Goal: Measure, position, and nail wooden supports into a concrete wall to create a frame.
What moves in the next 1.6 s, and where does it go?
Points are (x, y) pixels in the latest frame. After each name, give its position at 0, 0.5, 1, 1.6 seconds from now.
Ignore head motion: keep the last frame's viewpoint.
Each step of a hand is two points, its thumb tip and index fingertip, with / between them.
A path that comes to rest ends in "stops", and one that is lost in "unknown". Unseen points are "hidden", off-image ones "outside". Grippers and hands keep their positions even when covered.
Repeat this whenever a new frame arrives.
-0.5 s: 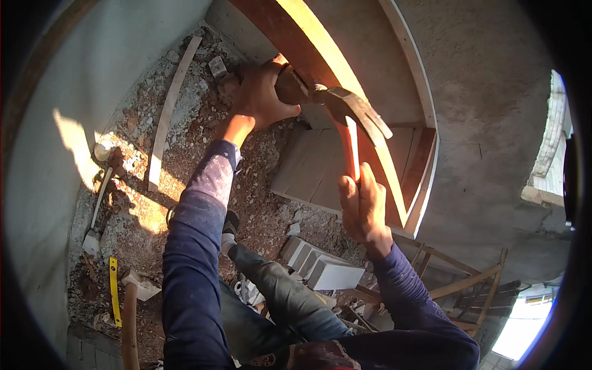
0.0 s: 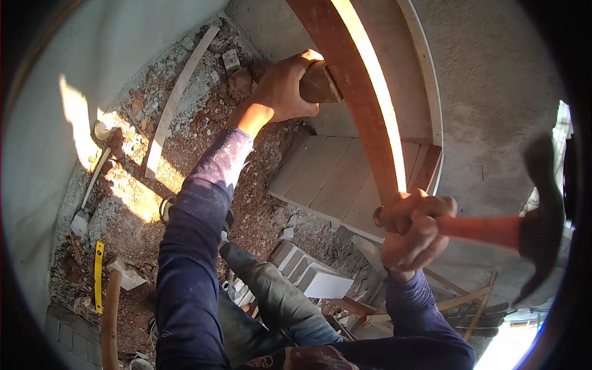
claw hammer with orange handle: (513, 231) (420, 180) (352, 145) (358, 109)
short brown wooden block: (319, 84) (333, 83) (330, 77) (337, 67)
left hand: (324, 104)/(329, 60) (324, 100)/(334, 62) (319, 100)/(339, 53) (322, 98)/(349, 53)
right hand: (416, 207)/(405, 198) (388, 214)/(376, 202) (322, 133)/(311, 121) (324, 94)/(320, 73)

